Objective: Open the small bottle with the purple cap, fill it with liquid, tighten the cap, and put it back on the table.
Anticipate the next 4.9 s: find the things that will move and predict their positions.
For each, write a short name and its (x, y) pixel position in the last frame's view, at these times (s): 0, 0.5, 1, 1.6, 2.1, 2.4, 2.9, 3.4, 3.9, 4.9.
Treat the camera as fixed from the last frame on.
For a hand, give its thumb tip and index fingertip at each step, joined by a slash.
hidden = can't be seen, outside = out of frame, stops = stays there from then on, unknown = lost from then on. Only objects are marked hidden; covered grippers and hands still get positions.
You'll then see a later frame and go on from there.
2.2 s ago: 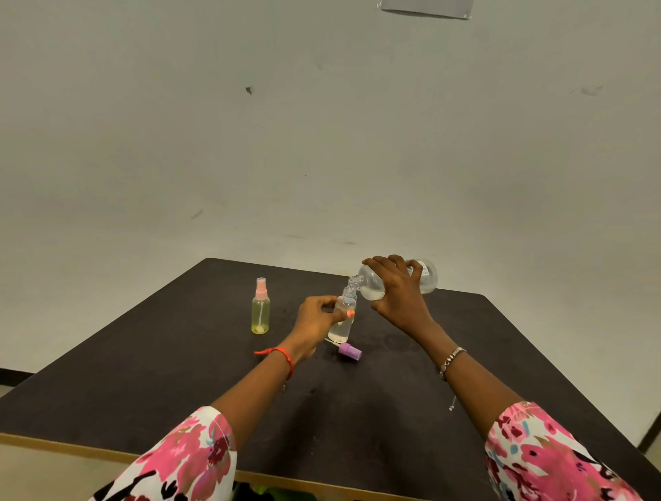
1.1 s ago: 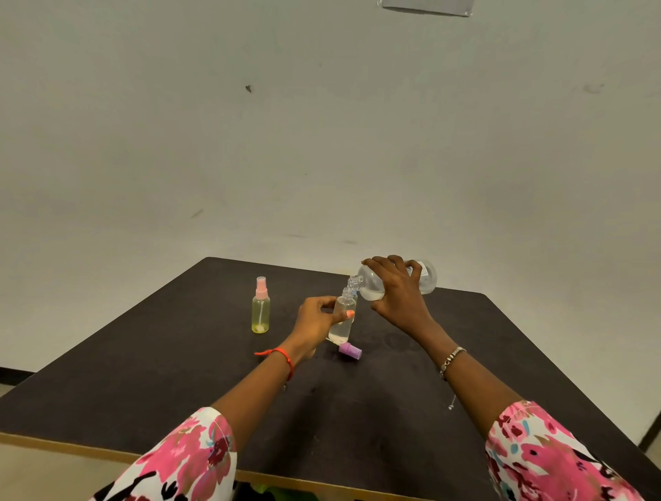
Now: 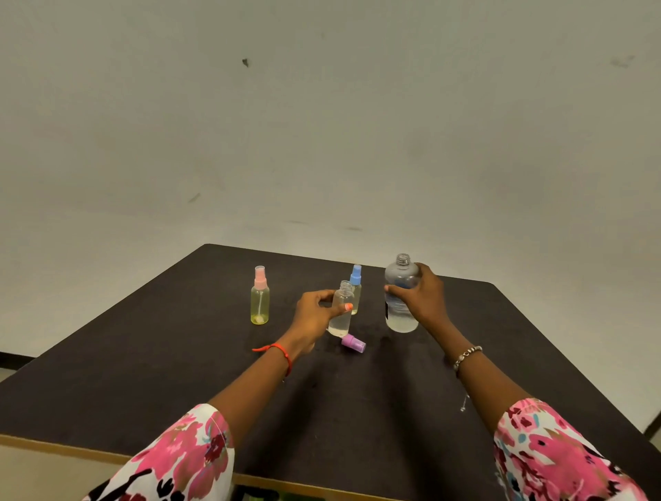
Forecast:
small clear bottle: (342, 310) (338, 310) (329, 307) (329, 307) (333, 304) (333, 307) (344, 311) (346, 315) (344, 312) (340, 310)
purple spray cap with tube: (352, 343) (352, 343) (351, 341) (379, 272) (387, 246) (383, 249) (353, 279) (354, 286) (351, 278) (346, 272)
right hand: (386, 288)/(404, 269) (389, 288)/(431, 265) (340, 341)/(351, 328) (375, 273)/(374, 266) (382, 254)/(376, 242) (379, 256)/(371, 246) (355, 282)/(344, 279) (330, 268)/(344, 256) (333, 274)/(343, 261) (337, 282)/(341, 271)

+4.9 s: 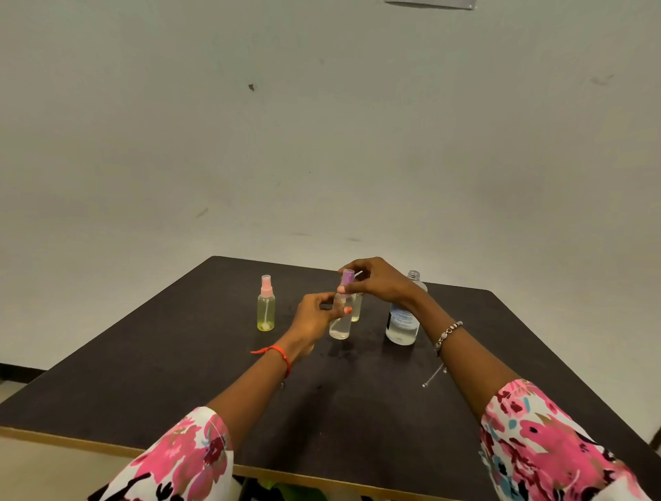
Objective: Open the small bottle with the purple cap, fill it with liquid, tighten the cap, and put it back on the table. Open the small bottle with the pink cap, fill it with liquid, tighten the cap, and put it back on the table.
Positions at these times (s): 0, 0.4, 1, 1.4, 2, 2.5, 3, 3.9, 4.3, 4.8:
small clear bottle: (342, 315) (339, 317) (328, 311) (324, 296) (309, 295) (309, 292) stops
purple spray cap with tube: (347, 279) (344, 282) (334, 279) (329, 269) (314, 272) stops
small yellowish bottle: (265, 313) (265, 313) (265, 313) (265, 313) (265, 313) (265, 313) (267, 312) (337, 307) (342, 309) (343, 312)
pink spray cap with tube: (266, 285) (266, 285) (266, 285) (266, 285) (266, 285) (266, 285) (266, 286) (345, 271) (350, 274) (351, 274)
left hand: (350, 308)/(347, 297) (348, 311)/(346, 298) (335, 304)/(336, 292) (315, 320)/(299, 311) (305, 321)/(297, 315) (299, 321)/(295, 318) (274, 325)/(265, 327) (343, 309)/(338, 300) (355, 295)/(348, 290) (356, 297)/(361, 294)
right hand: (339, 289)/(342, 279) (341, 294)/(342, 290) (327, 292)/(332, 286) (321, 280)/(328, 278) (306, 281)/(312, 281) (302, 275)/(316, 270) (259, 297)/(266, 292) (334, 281)/(349, 286) (337, 278)/(350, 290) (349, 282)/(340, 279)

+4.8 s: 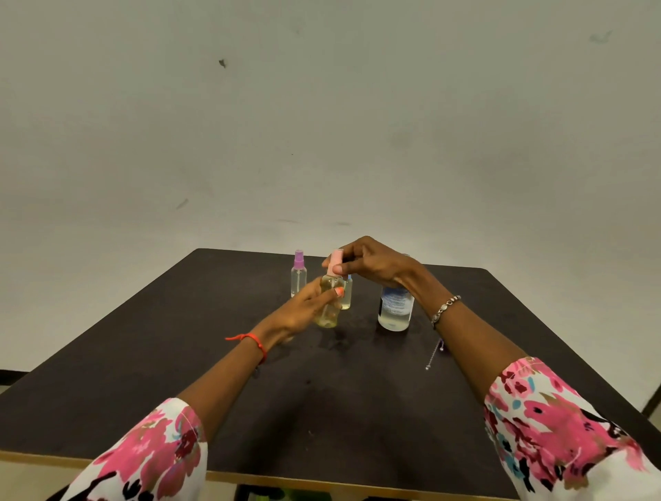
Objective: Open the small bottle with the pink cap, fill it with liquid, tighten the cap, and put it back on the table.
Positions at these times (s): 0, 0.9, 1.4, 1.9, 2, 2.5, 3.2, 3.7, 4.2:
large clear bottle with blue label: (397, 297) (397, 297) (397, 297) (397, 297) (397, 297) (397, 297) (397, 297) (397, 293) (386, 261)
small yellowish bottle: (330, 302) (324, 313) (318, 316) (287, 315) (288, 313) (302, 311) (308, 311) (318, 305) (331, 298)
pink spray cap with tube: (336, 262) (340, 285) (339, 284) (365, 304) (361, 323) (356, 335) stops
left hand: (342, 286)/(347, 283) (342, 306)/(342, 289) (335, 312)/(334, 303) (299, 311)/(295, 303) (300, 307)/(297, 300) (313, 306)/(310, 297) (320, 308)/(316, 299) (327, 304)/(317, 288) (340, 299)/(330, 282)
right hand: (334, 271)/(325, 268) (327, 283)/(335, 286) (332, 296)/(326, 287) (358, 314)/(360, 308) (355, 330)/(360, 322) (344, 347)/(353, 330) (385, 287)/(411, 281) (380, 291)/(405, 273) (371, 284)/(375, 242)

